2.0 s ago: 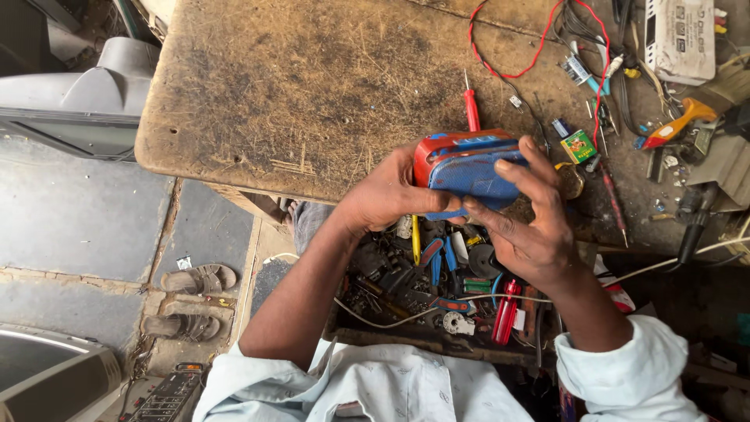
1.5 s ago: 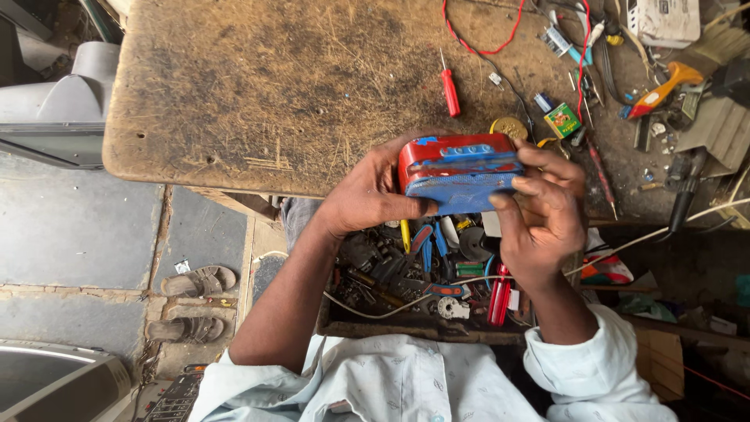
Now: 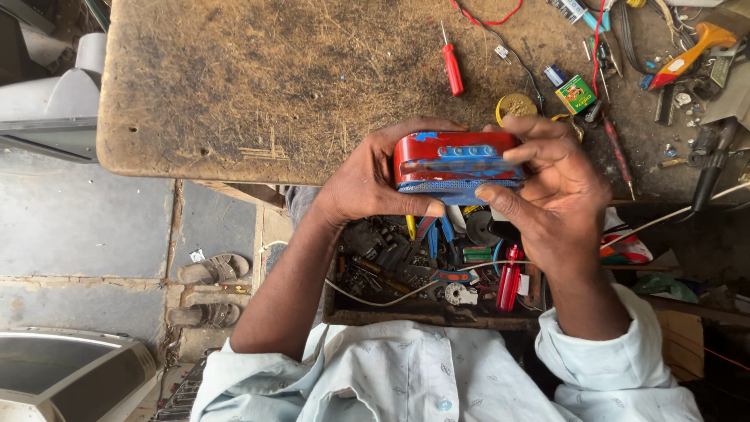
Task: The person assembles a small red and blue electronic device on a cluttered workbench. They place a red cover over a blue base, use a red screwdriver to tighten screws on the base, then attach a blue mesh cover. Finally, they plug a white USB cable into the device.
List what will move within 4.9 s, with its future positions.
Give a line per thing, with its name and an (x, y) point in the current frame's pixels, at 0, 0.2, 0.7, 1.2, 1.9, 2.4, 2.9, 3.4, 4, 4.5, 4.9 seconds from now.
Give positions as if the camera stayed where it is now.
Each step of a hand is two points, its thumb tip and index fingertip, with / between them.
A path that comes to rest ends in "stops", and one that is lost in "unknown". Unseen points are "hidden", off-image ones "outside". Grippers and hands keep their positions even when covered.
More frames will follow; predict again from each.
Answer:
red and blue portable speaker: (458, 166) (458, 165) (457, 168) (458, 161) (467, 142) (466, 144) (467, 143) (464, 148) (449, 136) (421, 134) (414, 131)
left hand: (437, 213)/(455, 132) (442, 207)/(453, 134) (439, 205)/(453, 137) (439, 200)/(449, 128) (425, 139)/(449, 109) (427, 134)/(449, 110) (426, 132)/(448, 107) (432, 149)/(453, 102) (406, 100)/(422, 100) (389, 104)/(386, 122) (394, 145)/(389, 85)
right hand: (483, 191)/(507, 165) (479, 188)/(504, 173) (484, 196)/(508, 174) (484, 187)/(526, 164) (407, 192)/(548, 135) (411, 193)/(544, 128) (413, 190)/(543, 127) (416, 185)/(534, 120) (472, 173)/(480, 123) (446, 164)/(444, 127) (436, 162)/(437, 123)

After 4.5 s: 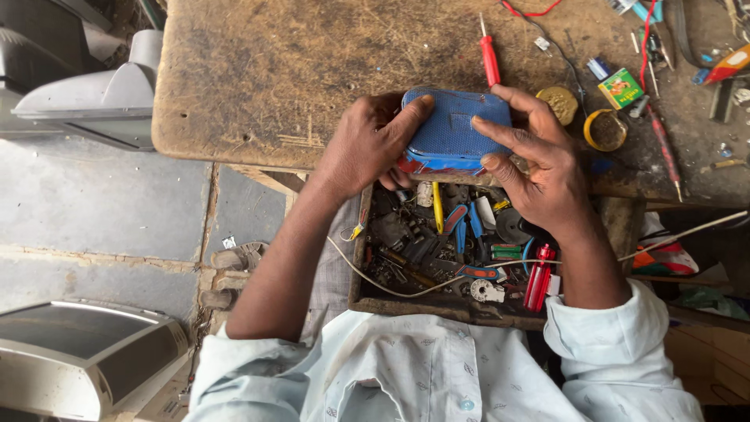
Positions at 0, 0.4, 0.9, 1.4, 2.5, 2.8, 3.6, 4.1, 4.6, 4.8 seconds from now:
red and blue portable speaker: (455, 131) (447, 127) (447, 126) (447, 122) (443, 130) (449, 135) (455, 123) (463, 124) (473, 119) (479, 122)
left hand: (424, 101)/(420, 119) (427, 140)/(425, 82) (417, 158)/(423, 86) (419, 157)/(416, 73) (420, 163)/(423, 74) (422, 159)/(406, 51) (427, 163)/(417, 87) (428, 168)/(424, 80) (464, 170)/(441, 78) (472, 169)/(457, 90)
right hand: (479, 161)/(478, 124) (469, 159)/(471, 121) (467, 157)/(472, 117) (467, 155)/(474, 115) (476, 153)/(474, 95) (478, 165)/(482, 99) (478, 152)/(503, 90) (494, 146)/(511, 84) (528, 133)/(530, 71) (527, 140)/(530, 70)

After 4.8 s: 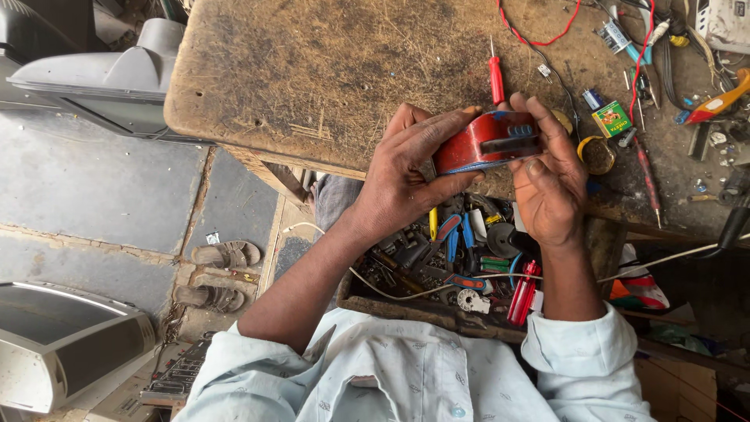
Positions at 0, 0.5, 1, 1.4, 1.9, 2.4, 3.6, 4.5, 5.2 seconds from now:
red and blue portable speaker: (486, 143) (495, 159) (496, 165) (501, 170) (505, 168) (508, 162) (470, 120) (458, 115) (458, 115)
white USB cable: (502, 275) (502, 275) (502, 275) (502, 275) (502, 275) (502, 275) (502, 275) (502, 275) (534, 272)
left hand: (477, 186)/(470, 111) (484, 201)/(500, 129) (485, 202)/(507, 129) (487, 205)/(515, 138) (487, 207)/(514, 137) (492, 201)/(508, 130) (431, 145)/(430, 60) (430, 170)/(397, 34) (466, 300)/(465, 227)
right hand: (528, 164)/(535, 102) (499, 190)/(522, 122) (499, 197)/(523, 135) (502, 199)/(530, 136) (502, 195)/(535, 129) (503, 188)/(548, 124) (481, 166)/(528, 128) (584, 254)/(619, 237) (543, 284)/(542, 273)

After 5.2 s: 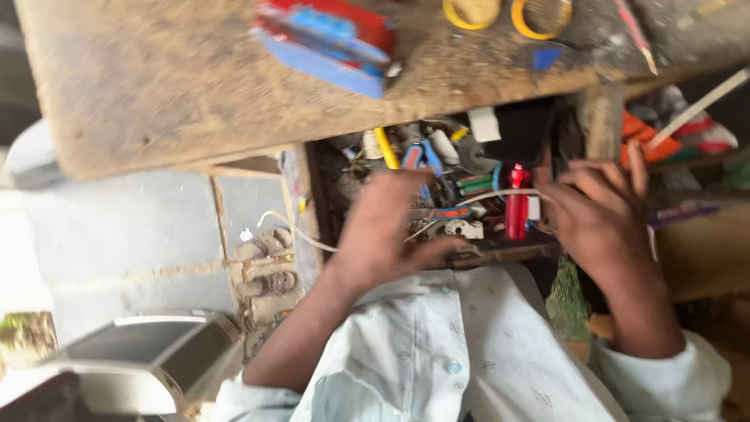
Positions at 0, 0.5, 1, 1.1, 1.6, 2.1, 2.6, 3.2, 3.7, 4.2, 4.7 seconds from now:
red and blue portable speaker: (325, 42) (325, 42) (325, 42) (325, 42) (325, 42) (342, 57) (353, 91) (359, 130) (378, 129) stops
white USB cable: (516, 191) (524, 199) (527, 269) (542, 286) (522, 236) (534, 256) (526, 264) (516, 268) (460, 279) (468, 280) (467, 281)
left hand: (451, 246)/(416, 171) (437, 234)/(444, 207) (467, 291)/(464, 290) (491, 307)/(482, 304) (486, 290)/(491, 256) (419, 119)/(244, 29) (414, 134)/(265, 62) (426, 196)/(244, 118) (427, 191)/(312, 85) (441, 193)/(310, 92) (444, 194)/(313, 95)

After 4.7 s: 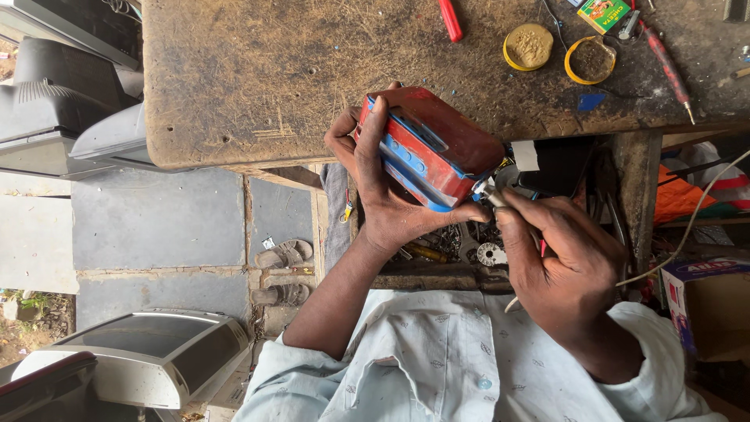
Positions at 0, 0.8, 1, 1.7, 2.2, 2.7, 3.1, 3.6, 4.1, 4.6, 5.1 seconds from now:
red and blue portable speaker: (430, 148) (430, 149) (431, 149) (439, 166) (465, 176) (469, 175) (474, 161) (481, 104) (491, 25) (499, 7) (496, 28)
white USB cable: (512, 305) (513, 308) (516, 304) (515, 319) (522, 304) (519, 280) (512, 276) (489, 289) (475, 272) (470, 206) (424, 188)
left hand: (484, 216)/(376, 110) (486, 214)/(386, 112) (488, 214)/(389, 115) (480, 221)/(391, 174) (482, 223)/(402, 212) (477, 217)/(392, 193) (480, 236)/(376, 162) (389, 113)/(393, 43) outside outside outside
right hand: (505, 208)/(514, 186) (505, 208)/(514, 187) (508, 207)/(518, 186) (478, 251)/(533, 153) (492, 239)/(542, 148) (499, 223)/(549, 137) (494, 213)/(552, 138) (483, 189)/(579, 108) (512, 156)/(576, 73) outside outside

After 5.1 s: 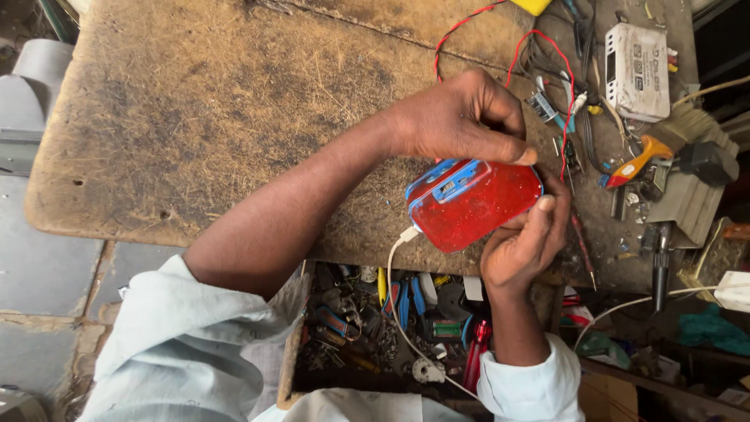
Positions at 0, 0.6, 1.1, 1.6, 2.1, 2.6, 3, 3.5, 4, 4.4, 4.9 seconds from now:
red and blue portable speaker: (473, 199) (473, 201) (470, 204) (470, 205) (469, 205) (475, 199) (485, 191) (493, 135) (499, 120) (501, 132) (501, 143)
white USB cable: (398, 328) (396, 330) (395, 331) (395, 327) (393, 329) (398, 333) (407, 336) (444, 314) (456, 304) (451, 306) (449, 313)
left hand: (527, 159)/(505, 161) (529, 162)/(500, 166) (537, 163)/(495, 169) (538, 169)/(498, 172) (538, 165)/(501, 170) (530, 146)/(522, 143) (522, 132)/(524, 114) (499, 66)/(499, 41) (493, 47)/(497, 48) (495, 57)/(498, 62) (502, 74)/(508, 68)
right hand: (553, 199)/(538, 165) (551, 196)/(541, 167) (479, 229)/(522, 184) (451, 235)/(498, 175) (450, 239)/(494, 174) (455, 237)/(509, 170) (467, 233)/(537, 170) (526, 201)/(510, 207) (483, 198)/(474, 195) (506, 206)/(495, 199) (519, 183)/(534, 151)

